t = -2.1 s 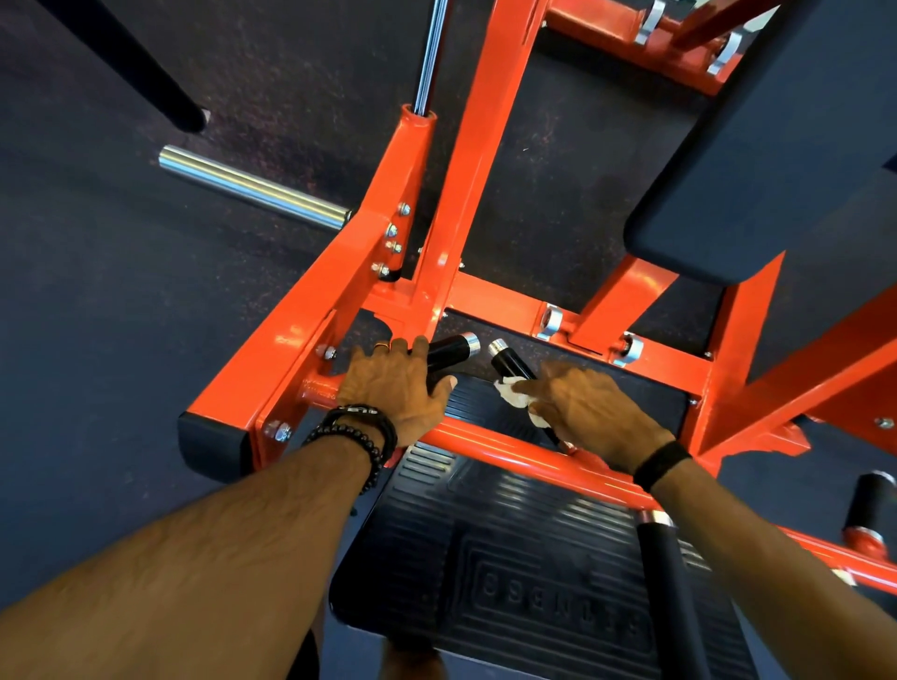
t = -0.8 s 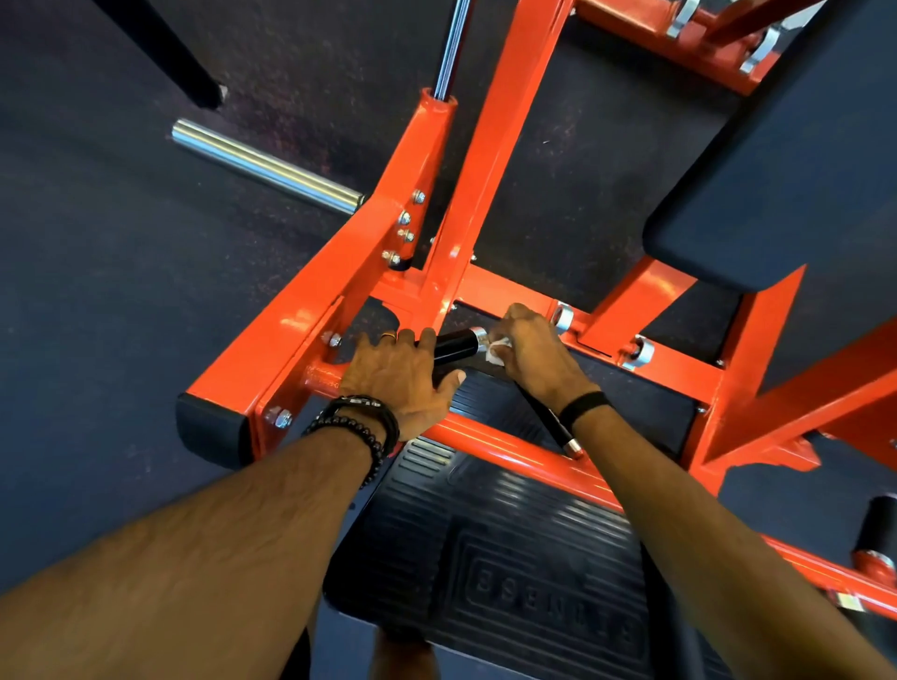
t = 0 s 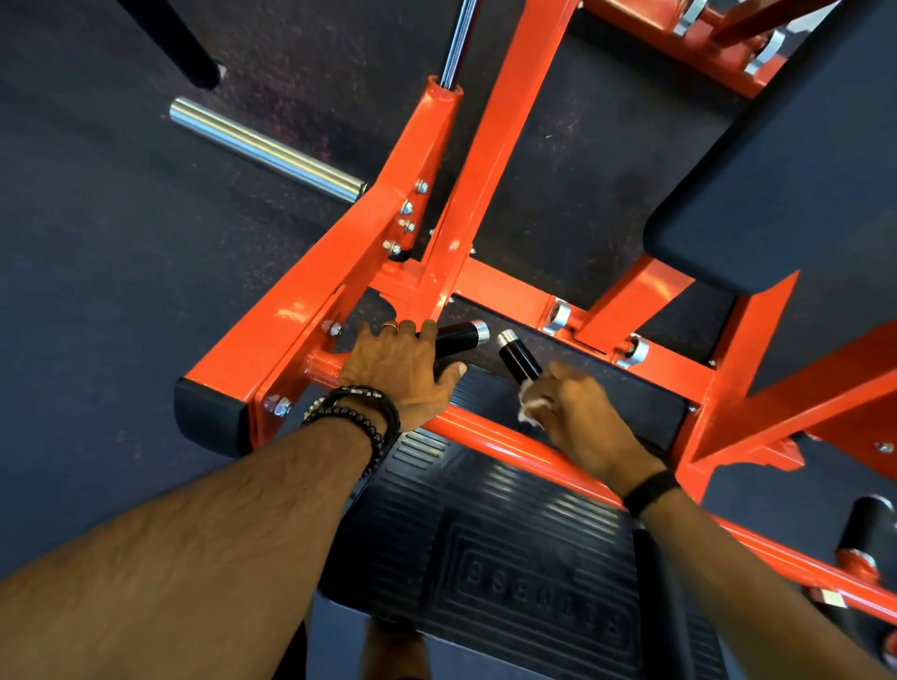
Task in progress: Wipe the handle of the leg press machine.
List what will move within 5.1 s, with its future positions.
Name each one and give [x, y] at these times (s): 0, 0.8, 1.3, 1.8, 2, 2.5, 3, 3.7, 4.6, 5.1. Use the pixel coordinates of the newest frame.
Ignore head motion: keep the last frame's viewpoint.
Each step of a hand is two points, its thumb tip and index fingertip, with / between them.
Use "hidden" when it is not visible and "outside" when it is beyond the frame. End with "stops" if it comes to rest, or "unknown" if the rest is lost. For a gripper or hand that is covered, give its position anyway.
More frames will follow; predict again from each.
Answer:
white cleaning wipe: [528, 405] [567, 398] [568, 394] [538, 411] [530, 411] [536, 417] [534, 424] [528, 428] [545, 430] [528, 355]
right hand: [536, 411]/[530, 416] [566, 403]/[559, 395] [575, 423]/[564, 431] [546, 370]/[525, 397] [520, 351]/[515, 390] [511, 407]/[526, 416] [526, 434]/[537, 353] [539, 418]/[531, 410] [547, 405]/[531, 403] [533, 363]/[549, 378]

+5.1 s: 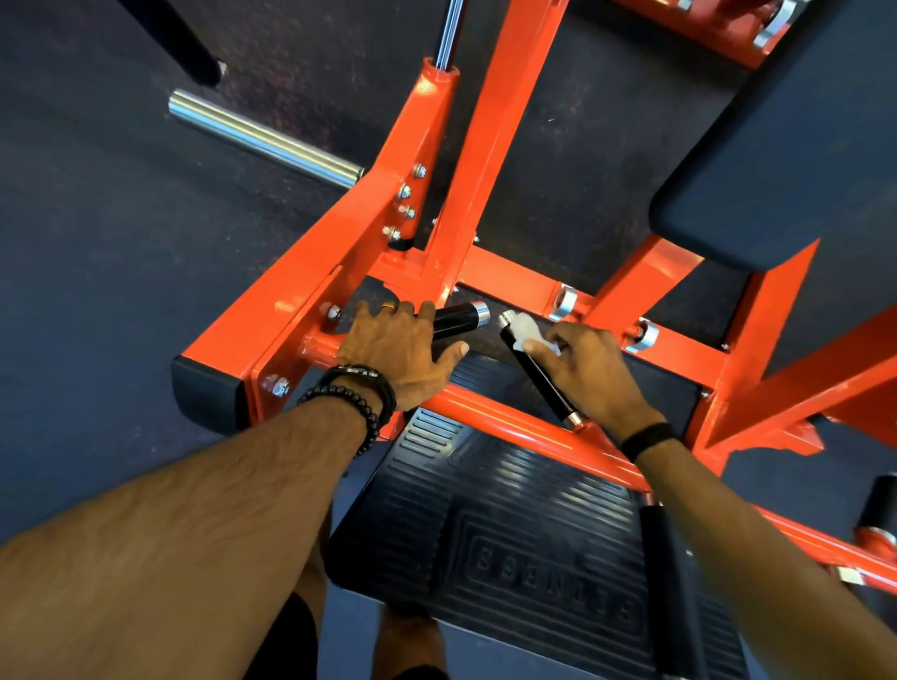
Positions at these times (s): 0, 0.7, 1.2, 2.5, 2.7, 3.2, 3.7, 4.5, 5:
white cleaning wipe: [528, 334] [541, 361] [549, 356] [753, 583] [741, 668] [721, 631] [690, 588] [679, 655] [688, 661]
left hand: [460, 344]/[422, 318] [461, 345]/[421, 319] [461, 345]/[422, 317] [484, 393]/[450, 334] [551, 517]/[526, 439] [631, 453]/[576, 408] [632, 434]/[592, 372] [636, 435]/[603, 360] [635, 440]/[601, 363]
right hand: [534, 342]/[550, 357] [545, 354]/[535, 354] [559, 359]/[549, 357] [757, 592]/[771, 603] outside [712, 625]/[743, 636] [697, 574]/[691, 573] [681, 650]/[690, 675] [688, 664]/[700, 676]

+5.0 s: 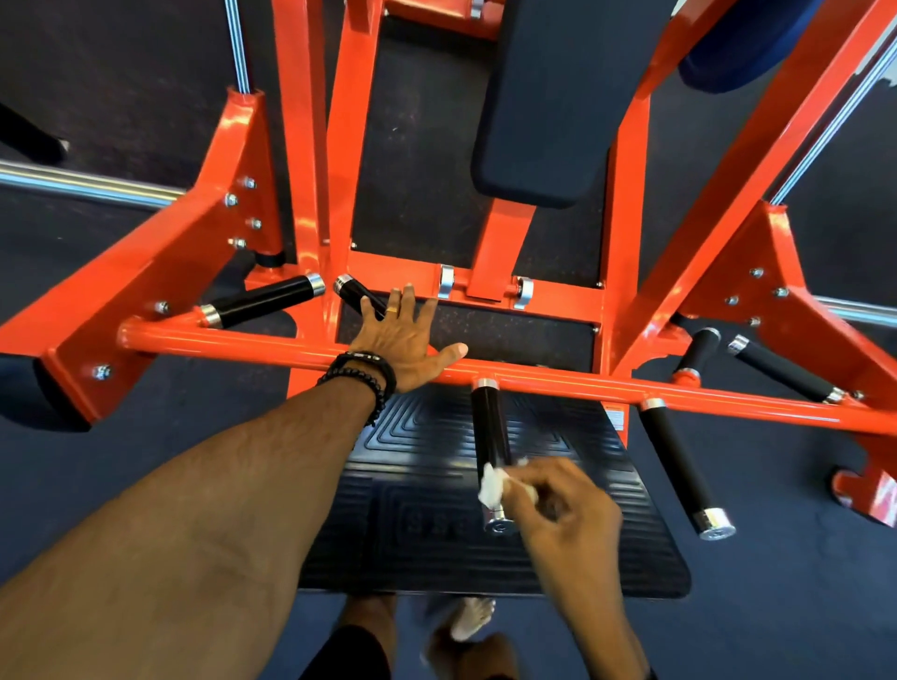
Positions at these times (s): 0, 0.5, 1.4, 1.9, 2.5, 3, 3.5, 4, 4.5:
white cleaning wipe: [495, 487] [512, 494] [509, 461] [503, 464] [503, 507] [474, 505] [463, 485] [469, 462] [475, 415]
left hand: [461, 347]/[429, 297] [461, 346]/[431, 294] [461, 347]/[427, 317] [458, 345]/[425, 316] stops
right hand: [501, 493]/[499, 491] [517, 494]/[514, 483] [496, 479]/[490, 471] [490, 492]/[472, 471] [501, 513]/[488, 493] [485, 505]/[475, 504] [455, 469]/[477, 447] [442, 429]/[486, 433] [495, 449]/[475, 419]

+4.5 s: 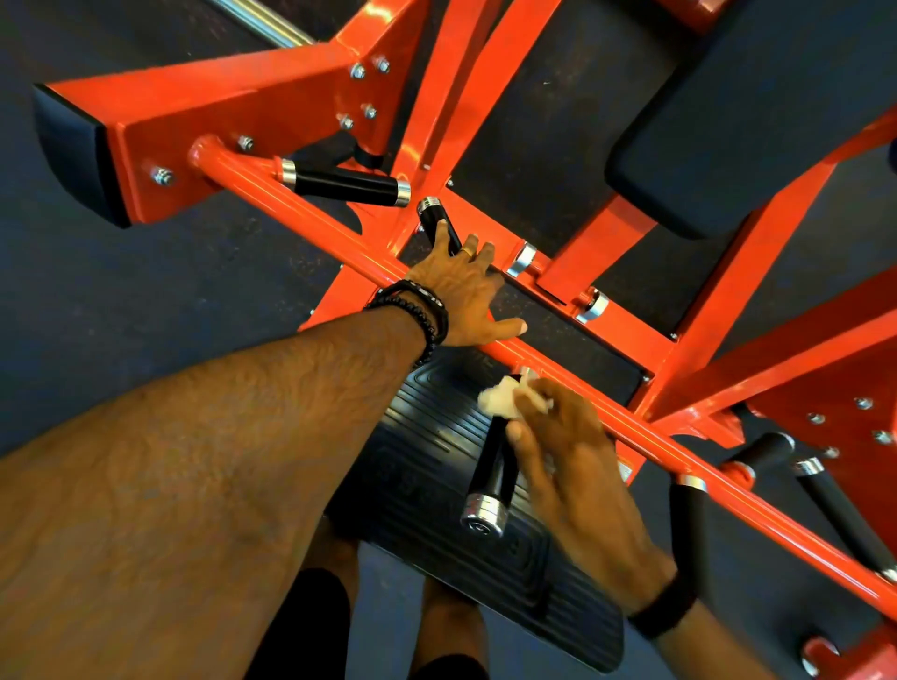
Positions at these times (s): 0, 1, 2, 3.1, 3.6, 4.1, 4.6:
white cleaning wipe: [507, 398] [508, 444] [710, 600] [681, 592] [707, 597] stops
left hand: [518, 319]/[490, 270] [520, 322]/[491, 274] [666, 410]/[623, 368] [651, 410]/[616, 393] [652, 411]/[612, 400] [652, 409]/[614, 397] [651, 409]/[608, 392]
right hand: [512, 443]/[504, 403] [495, 462]/[476, 443] [713, 611]/[727, 605] [685, 602]/[701, 605] [706, 603]/[717, 605] [713, 627]/[724, 623] [711, 602]/[709, 594]

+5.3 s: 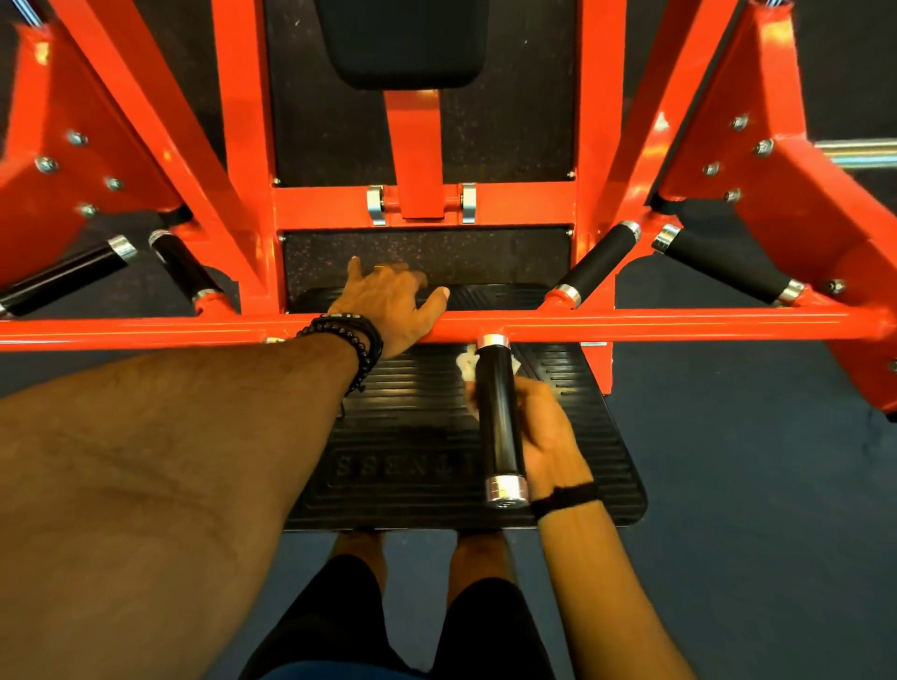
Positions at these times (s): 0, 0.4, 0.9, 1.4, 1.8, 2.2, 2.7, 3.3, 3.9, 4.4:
white cleaning wipe: [474, 365] [472, 406] [484, 389] [512, 349] [473, 421] [478, 404] [466, 420] [481, 410] [494, 373] [463, 368]
right hand: [494, 380]/[473, 370] [490, 410]/[471, 399] [512, 366]/[455, 369] [506, 368]/[489, 374] [456, 461]/[463, 425] [433, 508]/[516, 503] [446, 407]/[478, 417] [454, 517]/[471, 430] [456, 407]/[483, 352] [513, 388]/[492, 400]

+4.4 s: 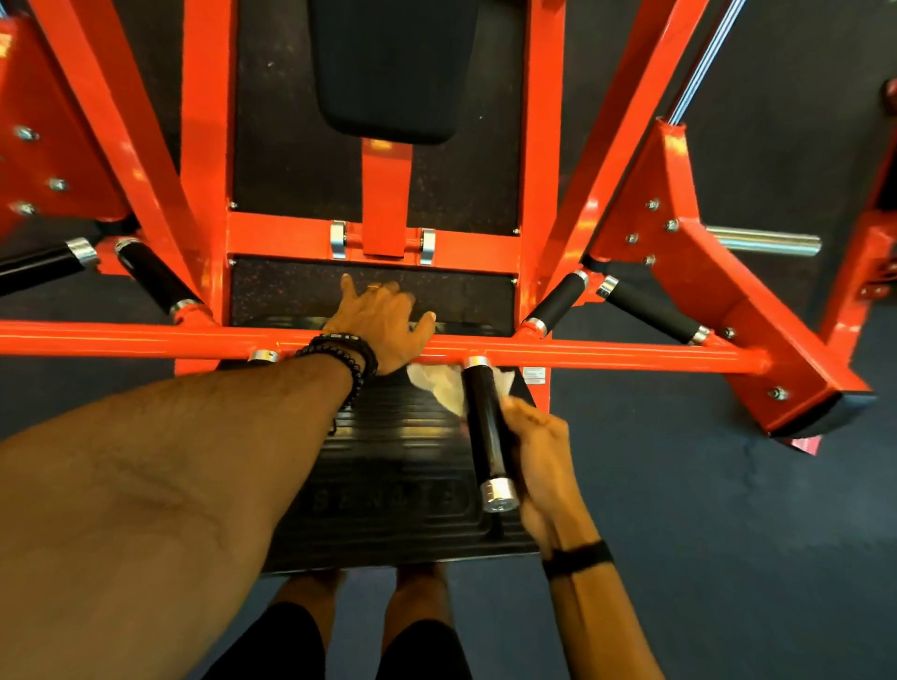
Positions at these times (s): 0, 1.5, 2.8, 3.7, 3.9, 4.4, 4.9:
white cleaning wipe: [451, 386] [542, 309] [534, 309] [504, 316] [531, 285] [536, 272] [545, 312]
left hand: [430, 312]/[407, 310] [468, 276]/[462, 289] [476, 281]/[469, 295] [478, 280]/[471, 295] stops
right hand: [498, 404]/[476, 415] [567, 306]/[549, 295] [552, 310]/[542, 309] [528, 310]/[520, 312] [544, 280]/[545, 275] [533, 275]/[558, 271] [553, 324]/[543, 318]

